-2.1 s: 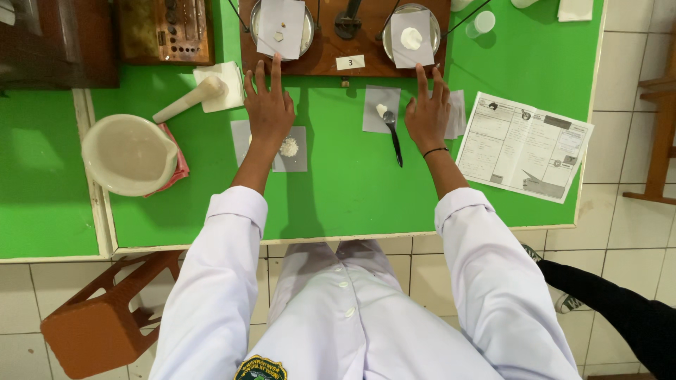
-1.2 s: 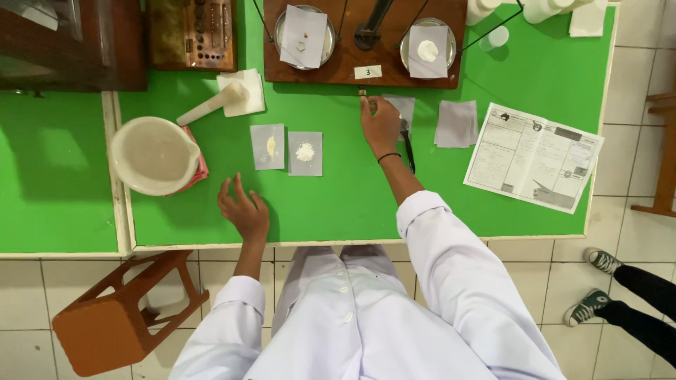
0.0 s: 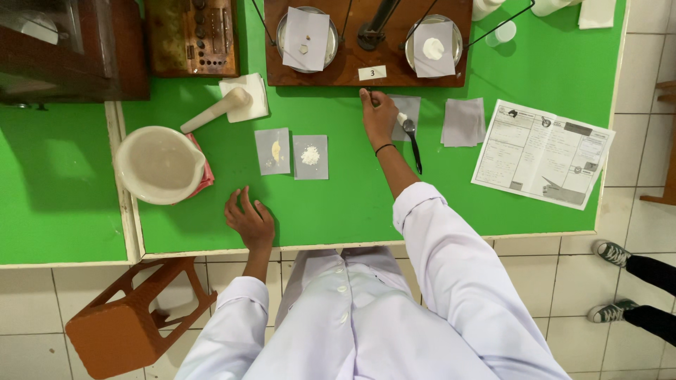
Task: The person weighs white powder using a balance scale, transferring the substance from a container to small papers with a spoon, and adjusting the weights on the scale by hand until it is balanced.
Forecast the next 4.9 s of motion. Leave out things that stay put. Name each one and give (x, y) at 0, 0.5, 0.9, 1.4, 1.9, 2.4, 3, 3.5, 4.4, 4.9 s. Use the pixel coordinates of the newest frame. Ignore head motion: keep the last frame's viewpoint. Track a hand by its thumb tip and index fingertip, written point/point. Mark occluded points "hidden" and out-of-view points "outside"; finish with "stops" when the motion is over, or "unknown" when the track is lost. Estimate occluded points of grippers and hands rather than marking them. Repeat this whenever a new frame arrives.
right hand: (362, 88)/(365, 96) (372, 88)/(359, 97) (373, 88)/(359, 95) (374, 88)/(357, 93) (373, 88)/(358, 94) (374, 89)/(358, 94) (373, 88)/(358, 94) (372, 89)/(357, 95) (361, 93)/(365, 96) (413, 154)/(421, 144)

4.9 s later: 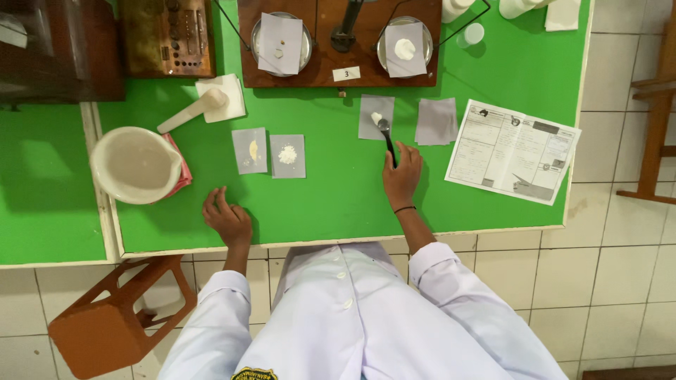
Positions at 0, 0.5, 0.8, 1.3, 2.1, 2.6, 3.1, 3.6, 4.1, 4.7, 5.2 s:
black spoon: (389, 141) (390, 143) (401, 139) (422, 76) (420, 76) (402, 129) (382, 138) (376, 143) stops
left hand: (229, 208)/(224, 186) (323, 159)/(331, 145) (368, 93)/(366, 87) (390, 69)/(378, 68) (393, 71)/(381, 68) (344, 85)/(348, 83) (278, 121)/(271, 84) (278, 117)/(271, 77) (277, 115)/(271, 73) (278, 123)/(271, 82) (246, 205)/(243, 186)
right hand: (387, 152)/(394, 142) (391, 154)/(397, 153) (402, 145)/(405, 145) (425, 87)/(426, 87) (421, 90)/(421, 91) (406, 143)/(405, 142) (384, 152)/(385, 150) (396, 135)/(400, 119) (402, 109)/(409, 75) (396, 111)/(399, 90) (330, 93)/(347, 101)

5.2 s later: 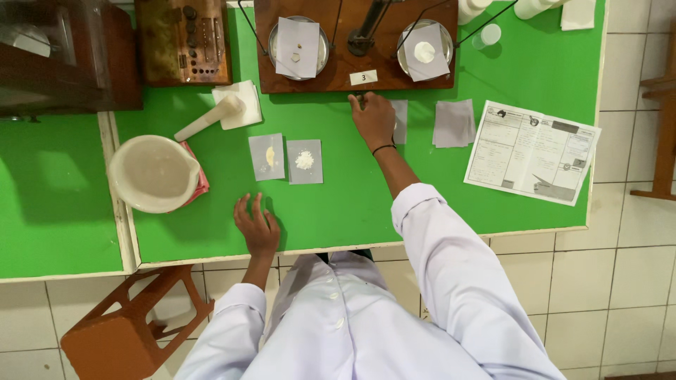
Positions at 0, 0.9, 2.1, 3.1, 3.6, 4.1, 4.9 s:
left hand: (263, 212)/(260, 193) (305, 108)/(297, 72) (253, 217)/(250, 200) stops
right hand: (347, 97)/(363, 104) (418, 105)/(432, 75) (349, 98)/(359, 108) (356, 96)/(354, 105) (357, 95)/(354, 104) (360, 95)/(354, 106) (367, 95)/(354, 103)

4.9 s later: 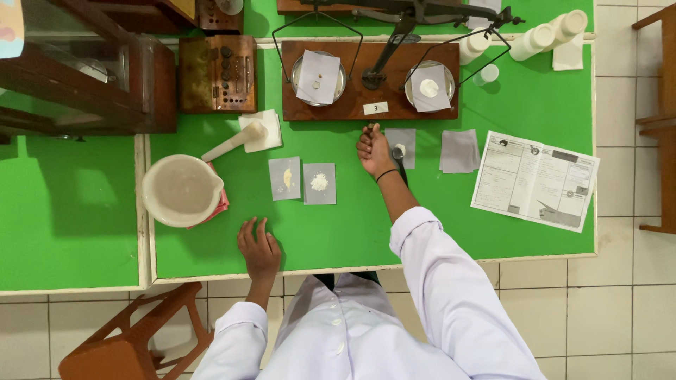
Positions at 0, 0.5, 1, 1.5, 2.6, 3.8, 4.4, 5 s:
black spoon: (401, 168) (401, 168) (401, 168) hidden (400, 173) (443, 118) (436, 117) (441, 127)
left hand: (265, 232)/(263, 217) (265, 232)/(264, 217) (264, 233)/(262, 217) (264, 236)/(263, 219) (323, 220)/(332, 206) (412, 107)/(403, 111) (409, 113)/(406, 113) (411, 115)/(402, 116)
right hand: (377, 121)/(365, 129) (376, 121)/(363, 126) (367, 122)/(362, 130) (378, 145)/(378, 142) (397, 188)/(406, 184) (443, 131)/(444, 131) (435, 127)/(436, 129) (441, 143)/(442, 143)

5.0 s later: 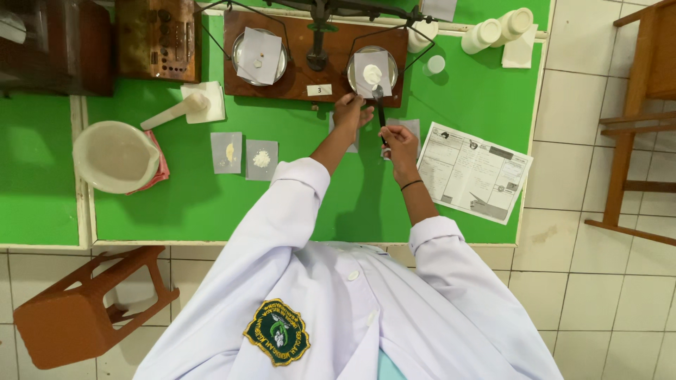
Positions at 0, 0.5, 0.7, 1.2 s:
black spoon: (381, 112) (357, 149) (357, 151) (349, 159)
left hand: (359, 96)/(353, 95) (251, 116)/(253, 114) (235, 118)/(237, 115) (242, 114)/(239, 97)
right hand: (381, 129)/(384, 128) (359, 164)/(361, 163) (358, 166)/(360, 165) (348, 173)/(352, 171)

